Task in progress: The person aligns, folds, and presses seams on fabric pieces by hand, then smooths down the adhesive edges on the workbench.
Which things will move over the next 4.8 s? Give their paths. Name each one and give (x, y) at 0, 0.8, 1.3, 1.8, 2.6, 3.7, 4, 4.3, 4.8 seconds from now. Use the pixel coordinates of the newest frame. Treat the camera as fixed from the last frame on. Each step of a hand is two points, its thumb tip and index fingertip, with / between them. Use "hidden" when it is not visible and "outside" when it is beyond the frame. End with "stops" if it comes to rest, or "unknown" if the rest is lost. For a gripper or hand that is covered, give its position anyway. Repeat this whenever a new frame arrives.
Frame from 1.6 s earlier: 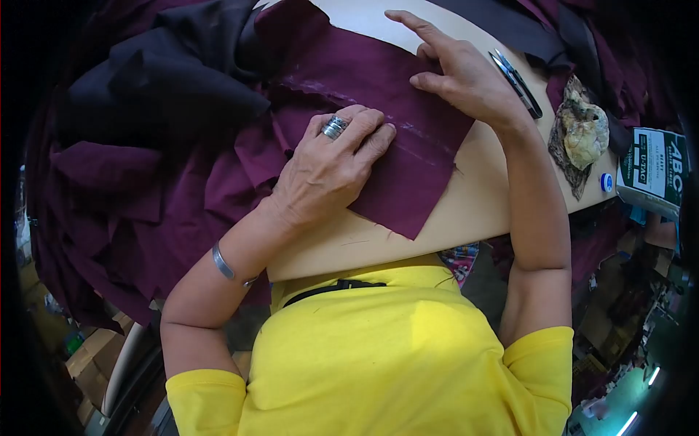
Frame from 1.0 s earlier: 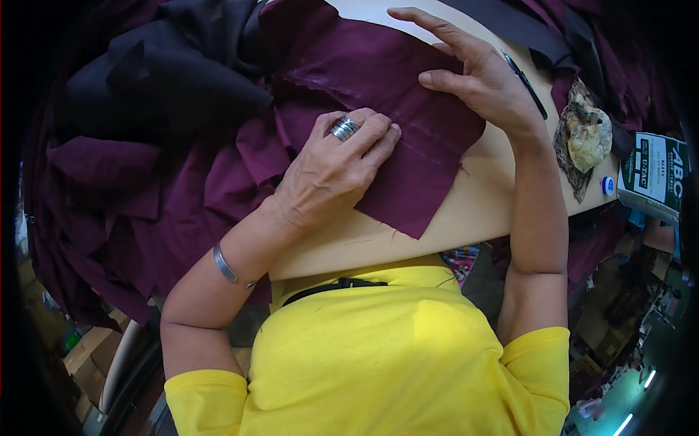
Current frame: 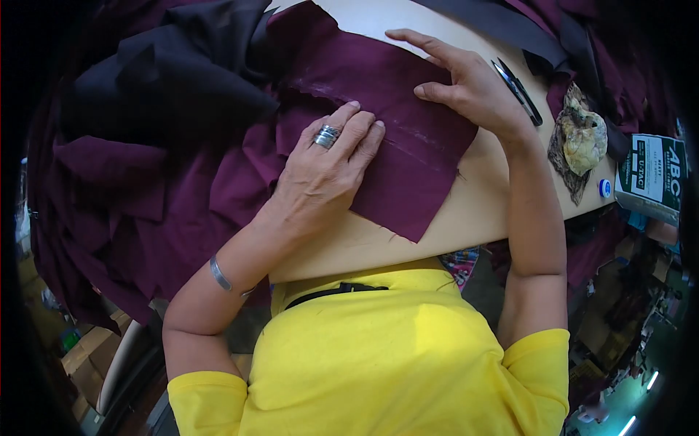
maroon zippered fabric piece with black lining: (284, 111) (286, 114) (286, 118) (283, 118) (275, 117) (270, 112) (267, 110) (272, 112) (274, 112)
left hand: (344, 158)/(381, 124) (359, 170)/(390, 135) (356, 166)/(392, 132) (345, 162)/(377, 122) (341, 163)/(381, 124) (318, 157)/(348, 128) (314, 156)/(343, 122) (316, 158)/(346, 125) (315, 146)/(351, 106)
right hand: (417, 93)/(392, 35) (398, 84)/(362, 16) (400, 86)/(367, 23) (396, 89)/(362, 29) (392, 122)/(369, 18) (391, 65)/(379, 2) (353, 62)/outside (374, 70)/(343, 6) (371, 63)/outside

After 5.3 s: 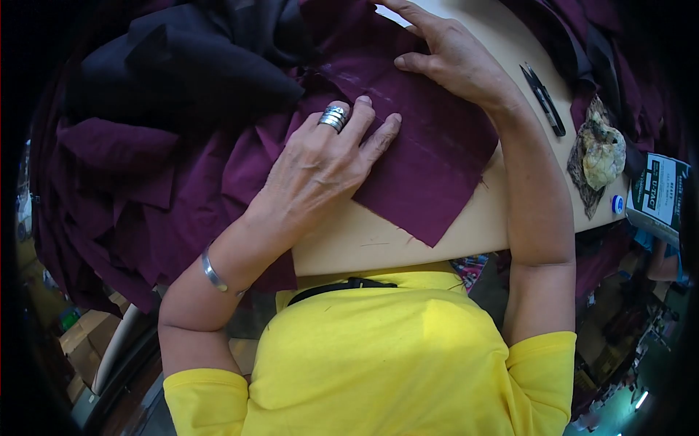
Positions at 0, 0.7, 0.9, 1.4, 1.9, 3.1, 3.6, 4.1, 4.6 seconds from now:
maroon zippered fabric piece with black lining: (299, 100) (283, 91) (283, 92) (283, 89) (276, 88) (287, 104) (271, 103) (268, 105) (298, 105)
left hand: (344, 141)/(397, 115) (317, 123)/(359, 87) (319, 126)/(359, 95) (317, 124)/(371, 95) (305, 128)/(364, 94) (286, 83)/(274, 53) (271, 71)/(283, 41) (272, 70)/(279, 40) (309, 63)/(282, 39)
right hand: (400, 56)/outside (402, 55)/outside (392, 51)/outside (394, 50)/outside (394, 48)/outside (339, 130)/(303, 97) (336, 148)/(296, 109) (315, 147)/(281, 92) (434, 200)/(428, 152)

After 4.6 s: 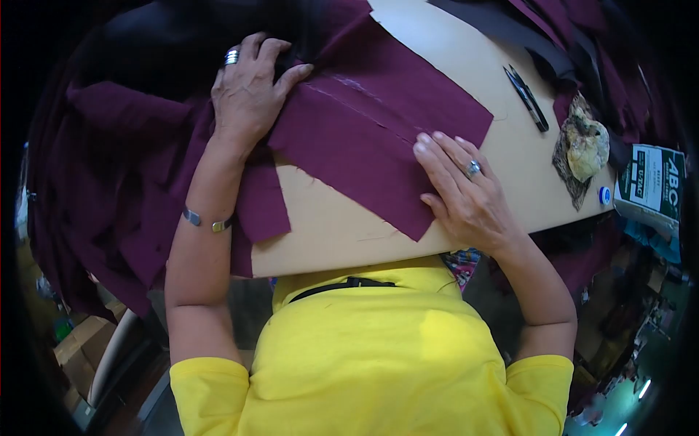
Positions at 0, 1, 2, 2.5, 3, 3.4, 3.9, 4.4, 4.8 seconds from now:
black thread snips: (528, 99) (528, 99) (528, 99) (528, 99) (528, 99) (528, 99) (524, 92) (447, 100) (367, 142)
left hand: (307, 68)/(281, 45) (331, 158)/(311, 144) (326, 141)/(329, 125) (334, 183)/(347, 141) (335, 192)/(338, 146) (336, 191)/(337, 149) (344, 189)/(351, 139) (336, 200)/(340, 146) (335, 194)/(341, 149)
right hand: (426, 195)/(420, 148) (500, 43)/(483, 12) (443, 58)/(445, 23) (439, 67)/(449, 26) (398, 95)/(417, 34) (433, 73)/(418, 34) (535, 103)/(542, 104) (458, 109)/(451, 84) (393, 161)/(375, 136)

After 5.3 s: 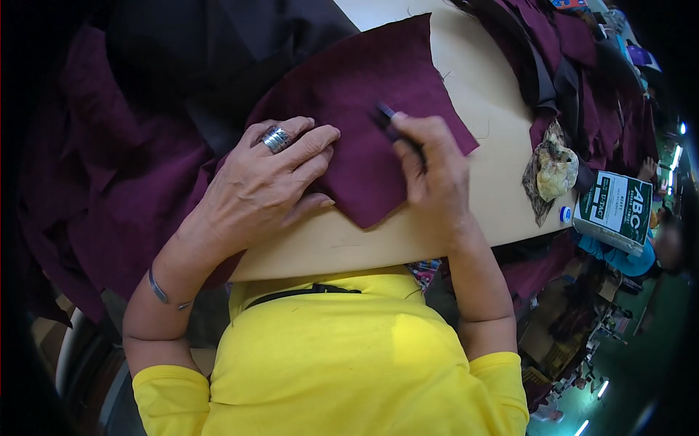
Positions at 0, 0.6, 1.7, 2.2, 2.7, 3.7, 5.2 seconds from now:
maroon zippered fabric piece with black lining: (282, 100) (281, 96) (285, 94) (330, 103) (305, 130) (203, 152) (282, 146)
black thread snips: (398, 129) (432, 108) hidden hidden (494, 87) (494, 87) hidden
left hand: (317, 197)/(326, 150) (329, 199)/(307, 172) (378, 188)/(359, 145) (348, 96)/(357, 65) (358, 86)/(368, 43) (227, 286)/(209, 223) (96, 170)/(124, 139)
right hand: (402, 140)/(400, 121) (439, 117)/(441, 100) (461, 98)/(478, 61) (452, 102)/(467, 46) (484, 103)/(485, 51) (497, 290)/(471, 276) (615, 184)/(613, 164)

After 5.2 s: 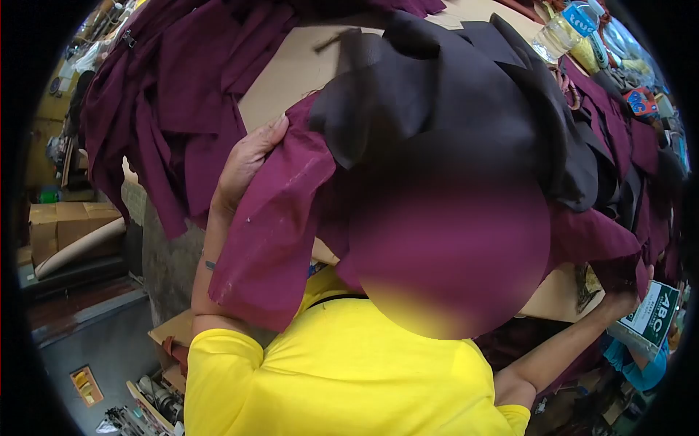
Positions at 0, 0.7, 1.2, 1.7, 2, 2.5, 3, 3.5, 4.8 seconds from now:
maroon zippered fabric piece with black lining: (426, 180) (447, 191) (428, 170) (513, 111) (497, 110) (461, 159) (457, 158) (492, 142) (517, 34)
left hand: (278, 117)/(310, 111) (276, 93)/(318, 85) outside (461, 67)/(492, 47) (438, 76)/(460, 64) (405, 78)/(418, 67) (402, 57)/(415, 50) (399, 41)/(410, 32) outside
right hand: (646, 283)/(649, 266) (498, 312)/(536, 259) (608, 171)/(603, 145) (593, 144)/(616, 120) (559, 169)/(574, 129) (536, 205)/(568, 158) (564, 215)/(606, 171) (633, 172)/(656, 117) unknown

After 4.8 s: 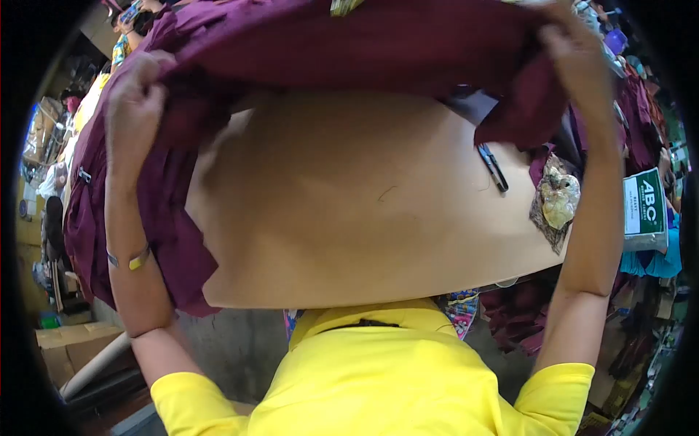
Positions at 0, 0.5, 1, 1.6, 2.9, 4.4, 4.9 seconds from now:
maroon zippered fabric piece with black lining: (360, 49) (322, 128) hidden (171, 105) (190, 78) hidden hidden
maroon zippered fabric piece with black lining: hidden hidden hidden (569, 96) (576, 98) (346, 180) (346, 164)
left hand: (162, 92)/(169, 73) (149, 147)/(161, 106) (49, 216)/(41, 193) (94, 200)/(87, 179) (295, 219)/(299, 190) (192, 181)/(176, 141) (187, 181)/(193, 174)
right hand: (546, 30)/(534, 9) (509, 6)/outside (173, 31)/(166, 27) (460, 68)/(450, 57) (530, 35)/(528, 19) (453, 147)/(448, 103) (440, 239)/(406, 218)

